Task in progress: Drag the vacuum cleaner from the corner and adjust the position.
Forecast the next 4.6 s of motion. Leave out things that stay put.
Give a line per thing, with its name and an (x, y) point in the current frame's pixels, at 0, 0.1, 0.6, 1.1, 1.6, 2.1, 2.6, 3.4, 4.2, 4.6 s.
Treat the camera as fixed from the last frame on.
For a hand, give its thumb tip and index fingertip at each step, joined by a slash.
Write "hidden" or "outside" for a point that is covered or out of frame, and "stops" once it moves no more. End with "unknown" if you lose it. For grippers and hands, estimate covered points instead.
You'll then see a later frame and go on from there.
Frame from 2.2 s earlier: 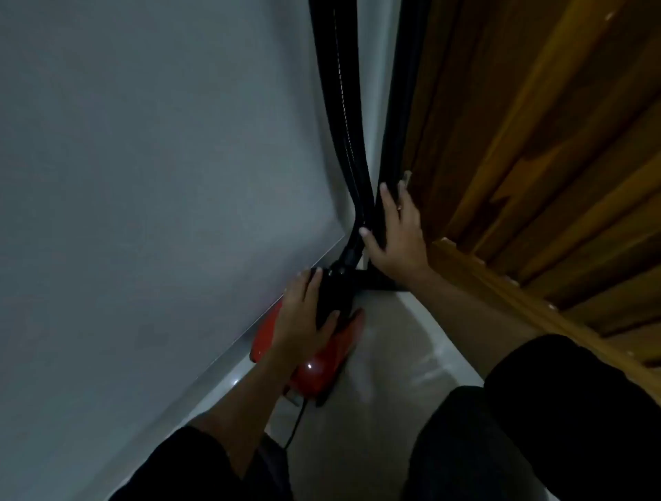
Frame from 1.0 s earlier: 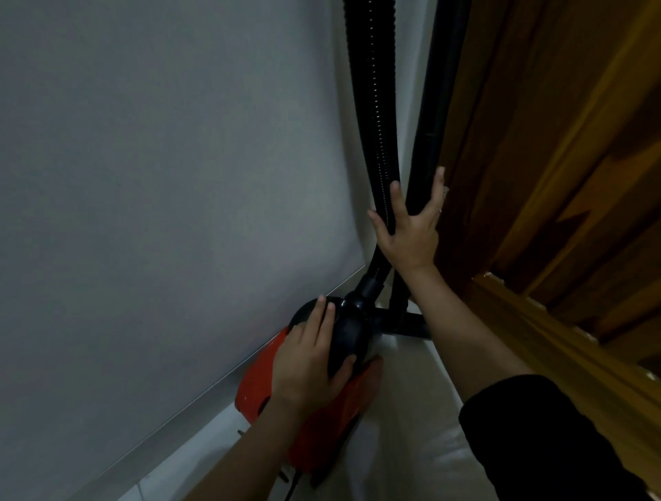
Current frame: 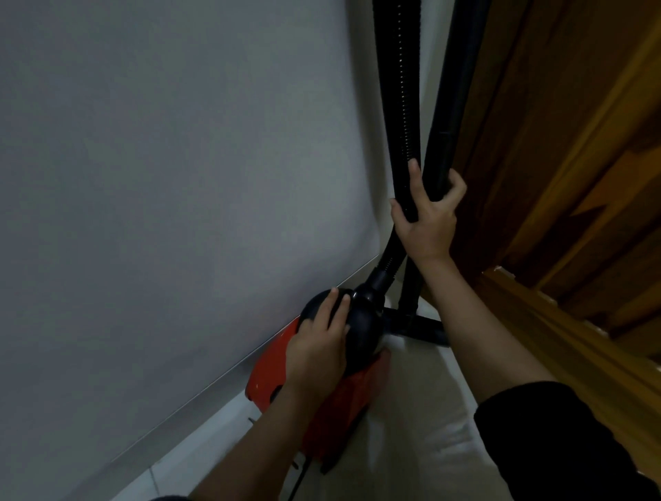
black vacuum wand with hose and floor nozzle: (437, 176) (439, 176) (450, 177) (473, 155) outside hidden hidden hidden hidden hidden
left hand: (344, 327)/(343, 301) (340, 328)/(344, 299) (343, 331)/(342, 307) (346, 317)/(337, 287) unknown
right hand: (394, 196)/(418, 155) (397, 197)/(419, 155) (407, 199)/(431, 161) (420, 173)/(448, 115) unknown

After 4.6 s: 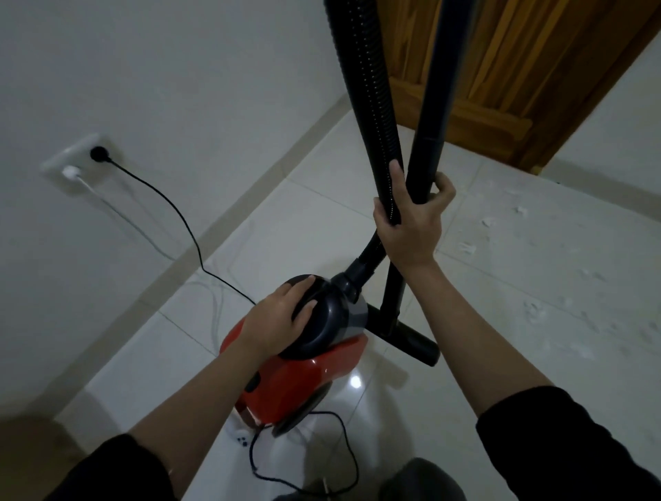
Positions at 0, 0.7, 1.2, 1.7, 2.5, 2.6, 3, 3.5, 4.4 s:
red and black vacuum cleaner canister: (299, 357) (321, 343) (319, 350) (319, 345) (317, 344) (316, 345) (318, 338) stops
black vacuum wand with hose and floor nozzle: (420, 180) (403, 243) (392, 255) (376, 267) (375, 260) stops
left hand: (313, 301)/(309, 276) (336, 319)/(331, 299) (331, 323)/(328, 305) (328, 325)/(326, 306) (319, 339)/(319, 315) (315, 343)/(315, 318) (317, 380)/(293, 344) (312, 389)/(292, 362) (310, 382)/(293, 368)
right hand: (382, 196)/(397, 161) (377, 252)/(390, 238) (364, 263)/(379, 249) (353, 273)/(366, 261) (354, 269)/(363, 257) stops

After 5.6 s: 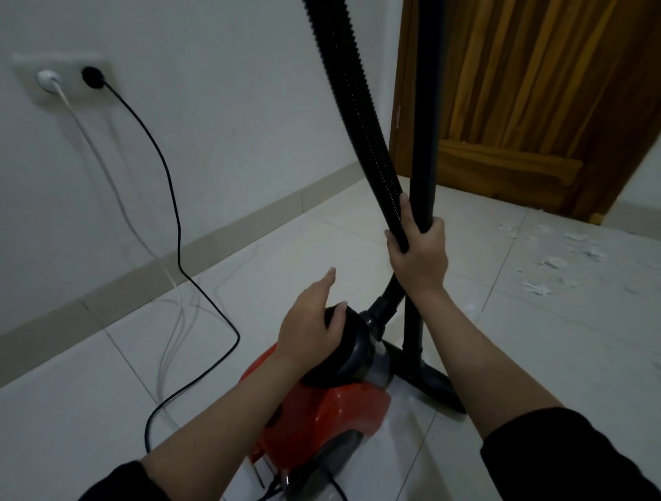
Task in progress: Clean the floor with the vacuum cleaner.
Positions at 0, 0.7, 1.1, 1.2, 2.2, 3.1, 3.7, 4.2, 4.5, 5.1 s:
black vacuum wand with hose and floor nozzle: (422, 205) (448, 44) outside outside hidden hidden outside outside outside (575, 20)
left hand: (344, 302)/(331, 266) outside outside unknown
right hand: (388, 233)/(407, 192) (432, 82)/(477, 45) outside outside outside unknown

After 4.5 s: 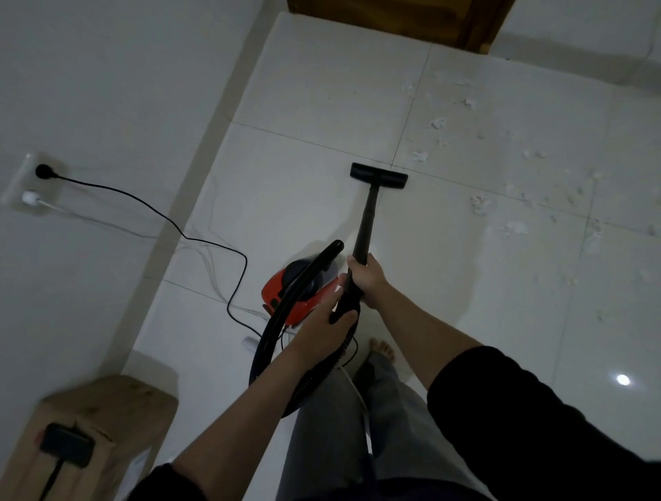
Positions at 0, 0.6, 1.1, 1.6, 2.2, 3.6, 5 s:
black vacuum wand with hose and floor nozzle: (362, 246) (346, 226) (354, 202) (406, 122) (412, 58) outside outside
left hand: (352, 309)/(356, 282) (334, 282)/(337, 255) (339, 261)/(338, 251) (398, 168)/(396, 162) (407, 92)/(403, 92) outside outside
right hand: (349, 259)/(351, 261) (332, 244)/(347, 232) (339, 229)/(348, 216) (390, 157)/(393, 148) (395, 98)/(397, 92) (426, 3)/outside outside

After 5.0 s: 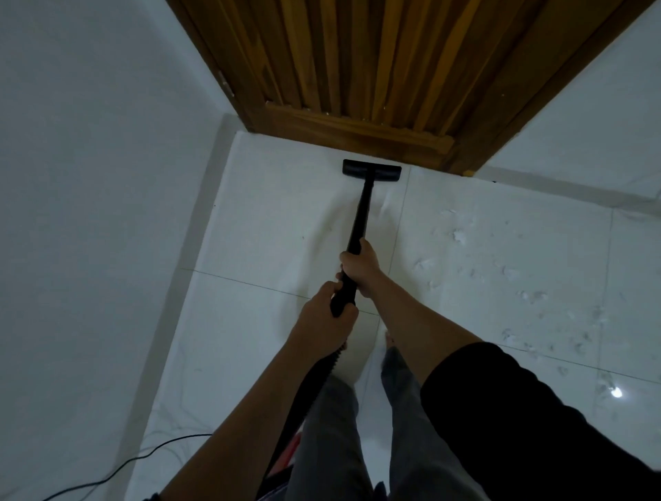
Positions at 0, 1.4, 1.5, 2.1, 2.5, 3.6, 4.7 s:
black vacuum wand with hose and floor nozzle: (357, 233) (273, 369) (278, 383) (292, 427) (271, 482) outside outside
left hand: (350, 302)/(347, 290) (251, 482)/(250, 462) (262, 499)/(261, 482) outside outside outside outside
right hand: (345, 262)/(346, 247) (265, 394)/(283, 357) (270, 407)/(287, 368) (284, 455)/(297, 412) outside/(283, 452) outside outside

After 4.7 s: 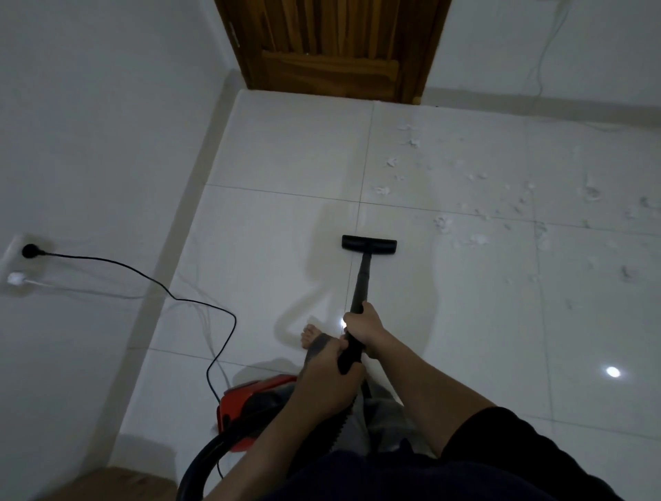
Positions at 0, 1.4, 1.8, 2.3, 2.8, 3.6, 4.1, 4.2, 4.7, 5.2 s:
black vacuum wand with hose and floor nozzle: (360, 291) (408, 184) (419, 149) (422, 113) (415, 76) (410, 47) (415, 33) (418, 32) (437, 31) (459, 41)
left hand: (359, 361)/(361, 357) (426, 223)/(425, 215) (433, 180)/(429, 175) (437, 135)/(425, 135) (426, 90)/(422, 89) (420, 55)/(412, 59) (424, 40)/(416, 43) (426, 40)/(419, 44) (448, 43)/(441, 46) (480, 47)/(473, 47)
right hand: (343, 320)/(350, 307) (395, 220)/(398, 211) (406, 183)/(406, 178) (411, 148)/(411, 143) (404, 113)/(403, 108) (400, 79)/(401, 79) (404, 67)/(402, 65) (406, 66)/(405, 64) (427, 67)/(428, 59) (450, 74)/(448, 71)

